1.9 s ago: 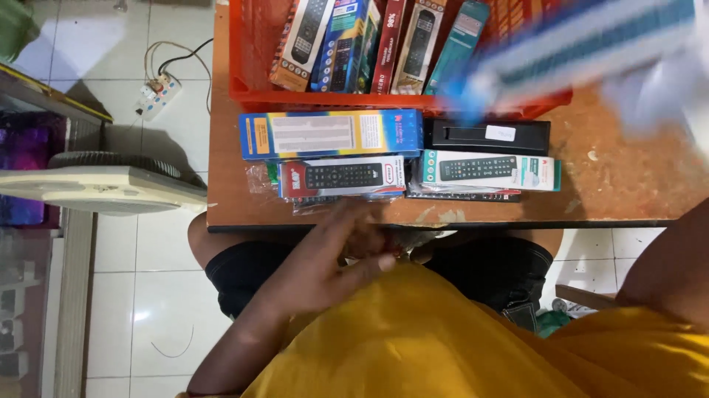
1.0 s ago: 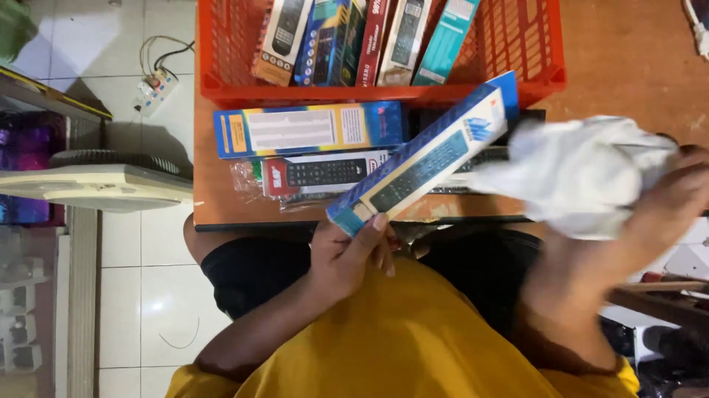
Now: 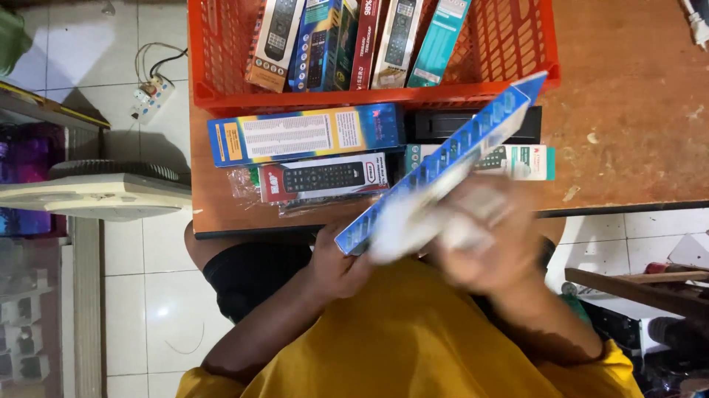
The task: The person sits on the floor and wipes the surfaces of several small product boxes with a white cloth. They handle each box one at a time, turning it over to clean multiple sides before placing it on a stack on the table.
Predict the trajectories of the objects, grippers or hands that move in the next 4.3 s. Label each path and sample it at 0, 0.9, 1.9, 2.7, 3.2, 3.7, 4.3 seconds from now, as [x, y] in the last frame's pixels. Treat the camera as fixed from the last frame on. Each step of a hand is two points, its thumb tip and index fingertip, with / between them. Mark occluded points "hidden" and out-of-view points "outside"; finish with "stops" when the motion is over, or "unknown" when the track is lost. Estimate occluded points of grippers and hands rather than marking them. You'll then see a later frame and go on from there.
blue and white remote control box: [440, 163] [450, 192] [435, 127] [482, 136] [459, 177] [425, 195] [404, 185]
white cloth: [427, 216] [431, 212] [596, 153] [432, 198] [568, 134] [532, 180] [499, 180]
left hand: [385, 241]/[390, 245] [369, 250]/[374, 215] [342, 193]/[370, 224] [387, 222]/[391, 269] [389, 237]/[403, 235] [353, 236]/[361, 239] [340, 232]/[339, 257]
right hand: [442, 232]/[485, 191] [448, 234]/[463, 198] [610, 158]/[621, 142] [486, 208]/[488, 184] [594, 90]/[618, 59] [542, 134]/[559, 121] [489, 190]/[505, 154]

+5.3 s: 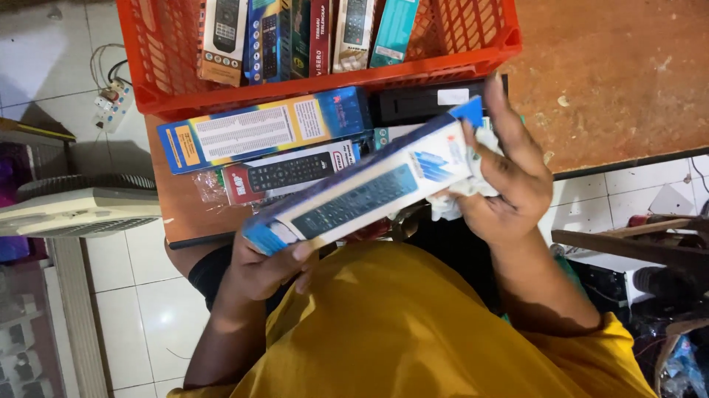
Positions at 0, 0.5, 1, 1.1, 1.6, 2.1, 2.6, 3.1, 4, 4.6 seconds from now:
blue and white remote control box: [363, 184] [363, 194] [359, 131] [374, 134] [384, 149] [399, 158] [477, 175] [412, 138] [419, 163] [408, 144]
white cloth: [465, 182] [474, 251] [514, 191] [537, 152] [412, 153] [433, 193] [453, 218] [461, 222] [482, 149] [444, 132]
left hand: [308, 250]/[321, 221] [277, 224]/[293, 258] [321, 204]/[332, 220] [331, 210]/[333, 247] [351, 222]/[353, 255] [363, 228]/[356, 224] [390, 263]/[387, 206] [384, 247]/[383, 195] [398, 244]/[394, 205] [391, 234]/[370, 180]
right hand: [440, 184]/[467, 132] [451, 275]/[468, 256] [593, 170]/[627, 137] [579, 160]/[638, 113] [423, 187]/[394, 172] [460, 194]/[451, 162] [449, 221]/[455, 205] [488, 199]/[503, 176] [472, 170]/[498, 142] [395, 248]/[394, 222]

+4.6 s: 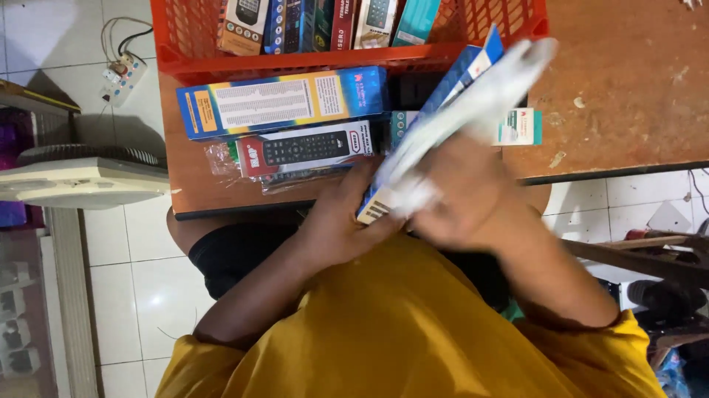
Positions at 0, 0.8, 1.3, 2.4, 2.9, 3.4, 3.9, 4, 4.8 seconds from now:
blue and white remote control box: [430, 124] [430, 125] [444, 124] [465, 137] [443, 156] [449, 174] [477, 179] [481, 178] [544, 91]
white cloth: [465, 116] [468, 142] [498, 263] [387, 171] [467, 104] [562, 108] [535, 229] [535, 231] [574, 150]
left hand: [405, 214]/[388, 158] [392, 221]/[380, 161] [398, 211]/[384, 163] [403, 211]/[400, 173] [405, 210]/[407, 175] [374, 214]/[385, 183] [393, 195]/[408, 181] [396, 186]/[417, 175] [437, 132]/[462, 53]
right hand: [406, 231]/[406, 206] [389, 230]/[386, 210] [472, 176]/[506, 211] [414, 195]/[404, 176] [533, 118]/[508, 113] [583, 126]/[571, 86] [520, 241]/[539, 144] [513, 220]/[533, 145] [557, 126]/[585, 64]

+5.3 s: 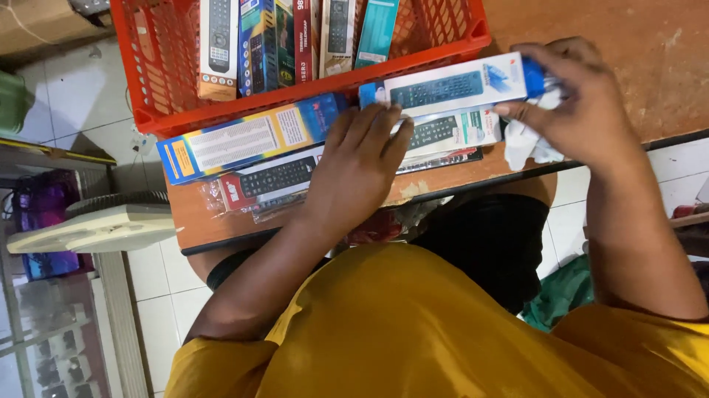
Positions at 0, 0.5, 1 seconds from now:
blue and white remote control box: [451, 88] [434, 91] [417, 93]
white cloth: [530, 135] [515, 134] [599, 126]
left hand: [389, 141]/[406, 124] [382, 172]/[393, 152] [333, 198]/[333, 199]
right hand: [505, 111]/[518, 48] [488, 114]/[516, 46] [584, 70]/[614, 82]

